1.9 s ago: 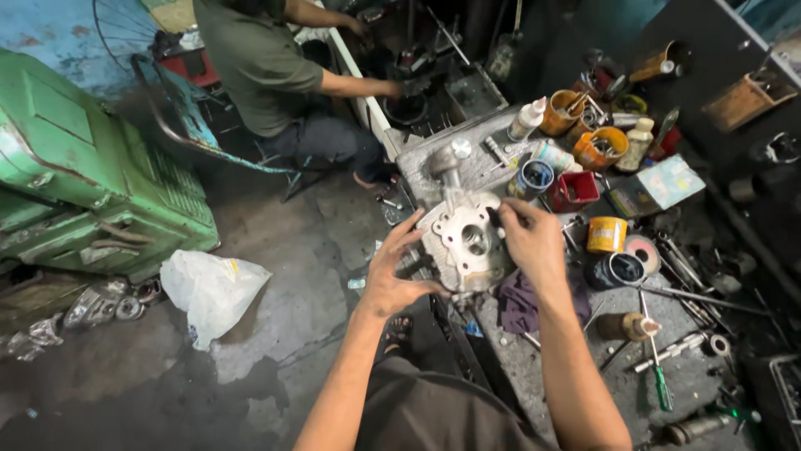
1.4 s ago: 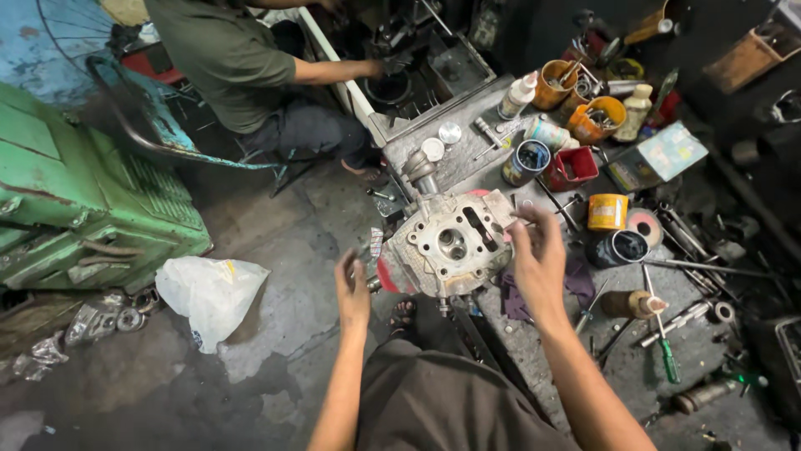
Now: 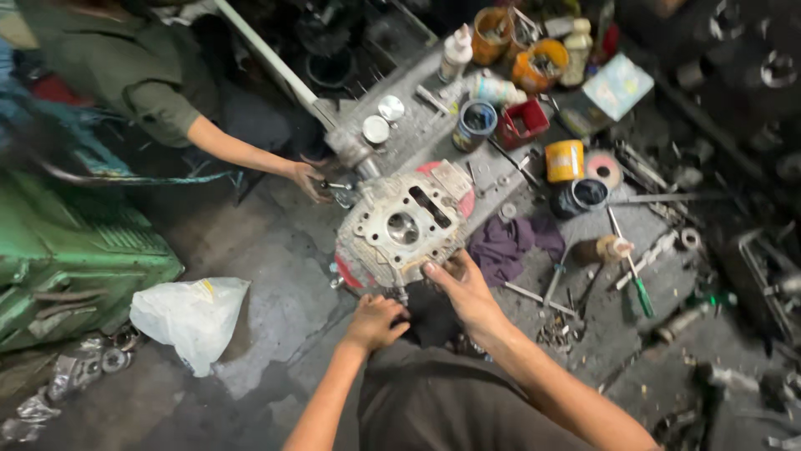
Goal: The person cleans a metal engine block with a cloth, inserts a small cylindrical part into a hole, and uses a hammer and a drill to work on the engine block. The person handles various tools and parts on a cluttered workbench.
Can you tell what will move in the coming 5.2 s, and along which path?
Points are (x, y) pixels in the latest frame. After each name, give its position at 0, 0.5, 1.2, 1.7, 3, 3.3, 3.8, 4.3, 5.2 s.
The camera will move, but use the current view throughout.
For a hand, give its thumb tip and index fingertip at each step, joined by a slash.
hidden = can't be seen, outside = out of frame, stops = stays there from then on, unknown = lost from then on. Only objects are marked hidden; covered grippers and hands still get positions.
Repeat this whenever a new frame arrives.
metal engine block (cylinder head): (399, 227) (415, 201) (380, 132) stops
purple cloth: (513, 247) (513, 247) (513, 247) (513, 247) (472, 266) (407, 300) (349, 294) (366, 313) (401, 281)
metal vise handle: (338, 282) (339, 277) (351, 280) (296, 240) stops
left hand: (405, 324)/(395, 315) (394, 270)/(388, 264) (389, 266)/(369, 256) (413, 271)/(413, 272) (482, 330)/(482, 292) (398, 291)/(400, 287) (349, 272)/(371, 273) (395, 306)/(413, 296) (368, 330)/(414, 311)
right hand: (428, 266)/(430, 245) (437, 246)/(444, 219) (465, 267)/(462, 250) (519, 224)/(526, 205) (491, 266)/(480, 255) (419, 318)/(399, 319) (364, 339)/(368, 292) (370, 320)/(359, 291) (405, 270)/(425, 254)

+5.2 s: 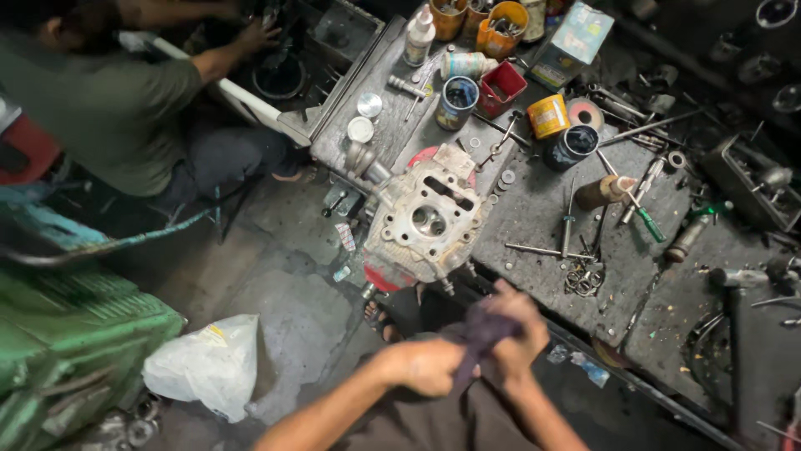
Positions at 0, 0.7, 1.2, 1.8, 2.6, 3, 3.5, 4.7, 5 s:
purple cloth: (481, 336) (562, 203) (562, 203) (562, 203) (562, 203) (562, 203) (562, 203) (562, 203) (582, 267)
yellow can: (547, 116) (555, 106) (550, 117) (540, 157) stops
small metal engine valve: hidden hidden hidden (499, 207) (509, 250) (534, 254) (547, 270) (542, 299) (525, 291)
left hand: (464, 384)/(493, 354) (477, 210)/(484, 196) (459, 220)/(463, 210) (454, 241)/(457, 232) (528, 290)/(528, 256) (526, 289)/(531, 284) (553, 310)/(566, 303) (513, 308)/(494, 278) (513, 281)/(501, 259)
right hand: (484, 327)/(499, 311) (529, 134)/(534, 121) (541, 127)/(546, 123) (499, 209)/(511, 206) (527, 259)/(518, 246) (529, 261)/(540, 241) (542, 271)/(552, 256) (555, 269)/(565, 260) (576, 253)/(582, 249)

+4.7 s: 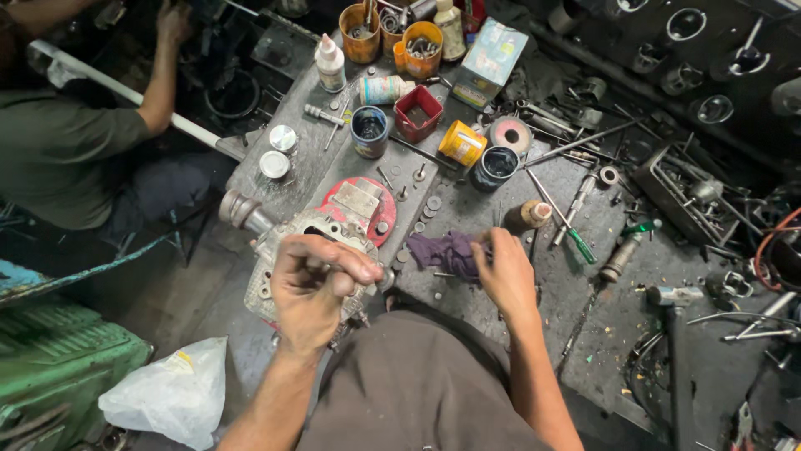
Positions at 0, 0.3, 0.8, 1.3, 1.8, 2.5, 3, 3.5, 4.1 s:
purple cloth: (446, 253) (452, 246) (424, 270) (405, 225) (419, 239) (442, 245) (430, 252) (422, 282) (404, 396)
small metal engine valve: (383, 277) (380, 271) (380, 259) (441, 242) (433, 250) (430, 265) (441, 268) (302, 274) (308, 274)
left hand: (345, 287)/(332, 257) (366, 260)/(355, 238) (364, 248)/(361, 236) (432, 291)/(436, 286) (421, 295)/(440, 282) (422, 307)/(422, 307) (434, 322)/(450, 319) (273, 277)/(278, 282) (289, 275)/(298, 272)
right hand: (472, 254)/(483, 244) (487, 236)/(495, 231) (455, 258)/(439, 256) (457, 259)/(449, 269) (451, 255)/(443, 277) (458, 275)/(464, 235) (454, 280)/(459, 241) (451, 275)/(439, 258) (441, 262)/(433, 228)

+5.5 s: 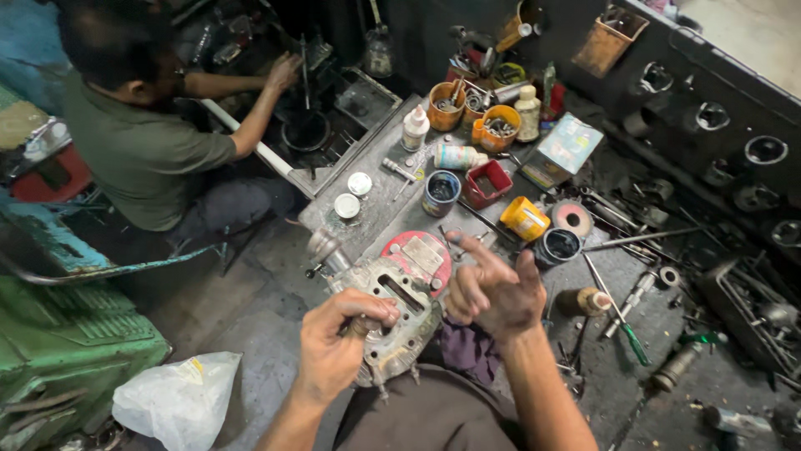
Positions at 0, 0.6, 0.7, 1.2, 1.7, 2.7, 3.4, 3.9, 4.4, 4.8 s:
small metal engine valve: (387, 318) (488, 312) (492, 311) (484, 287) (478, 278) (481, 264) (434, 237) (380, 282) (423, 274) (481, 278)
left hand: (376, 311)/(385, 310) (474, 323)/(476, 322) (481, 323)/(479, 322) (474, 309)/(469, 303) (467, 287)/(458, 290) (471, 288)/(441, 278) (423, 271)/(401, 275) (361, 302)/(362, 314) (390, 281)/(387, 284) (456, 289)/(454, 287)
right hand: (537, 257)/(451, 236) (552, 332)/(483, 283) (548, 338)/(481, 283) (502, 349)/(486, 266) (455, 317)/(488, 252) (462, 300)/(478, 258) (475, 253)/(464, 222) (451, 186)/(445, 180) (501, 221)/(475, 168) (540, 309)/(473, 249)

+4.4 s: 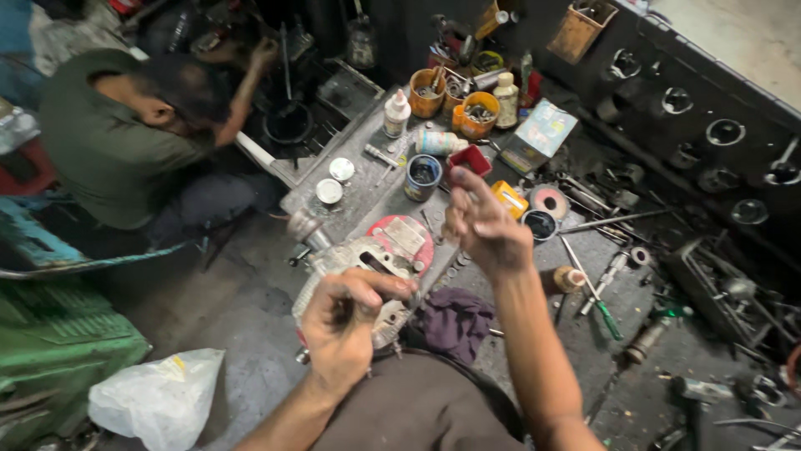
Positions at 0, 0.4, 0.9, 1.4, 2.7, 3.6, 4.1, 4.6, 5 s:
small metal engine valve: (411, 291) (468, 292) (461, 291) (458, 301) (441, 332) (381, 375) (372, 296) (376, 303) (372, 317)
left hand: (378, 299)/(375, 302) (444, 304)/(442, 302) (445, 304)/(441, 301) (439, 302)/(430, 302) (420, 350)/(398, 340) (353, 430)/outside outside (316, 436)/(318, 450) (340, 430)/(344, 450)
right hand: (486, 232)/(459, 177) (525, 318)/(459, 258) (503, 334)/(464, 266) (453, 346)/(465, 271) (493, 377)/(467, 294) (390, 399)/(412, 380) (380, 296)/(385, 275) (384, 308)/(383, 285) (377, 316)/(373, 298)

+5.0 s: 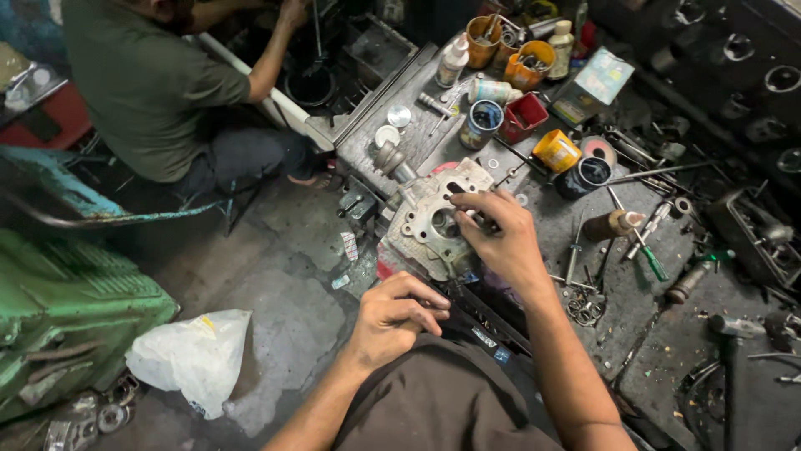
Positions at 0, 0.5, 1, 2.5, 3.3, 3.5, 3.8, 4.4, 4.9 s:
thin black rod: (519, 155) (519, 155) (519, 155) (519, 155) (519, 155) (519, 155) (519, 155) (560, 158) hidden
left hand: (426, 316)/(437, 327) (434, 304)/(445, 316) (435, 297)/(443, 305) (488, 271)/(478, 217) (486, 263)/(472, 202) (487, 263)/(475, 203) (488, 263)/(480, 208) (490, 262)/(483, 212) (488, 255)/(480, 209)
right hand: (457, 218)/(456, 198) (458, 218)/(454, 203) (490, 250)/(456, 221) (475, 251)/(470, 238) (475, 244)/(472, 233) (475, 248)/(473, 236) (540, 192)/(546, 181) (581, 172)/(591, 175) (501, 246)/(502, 239)

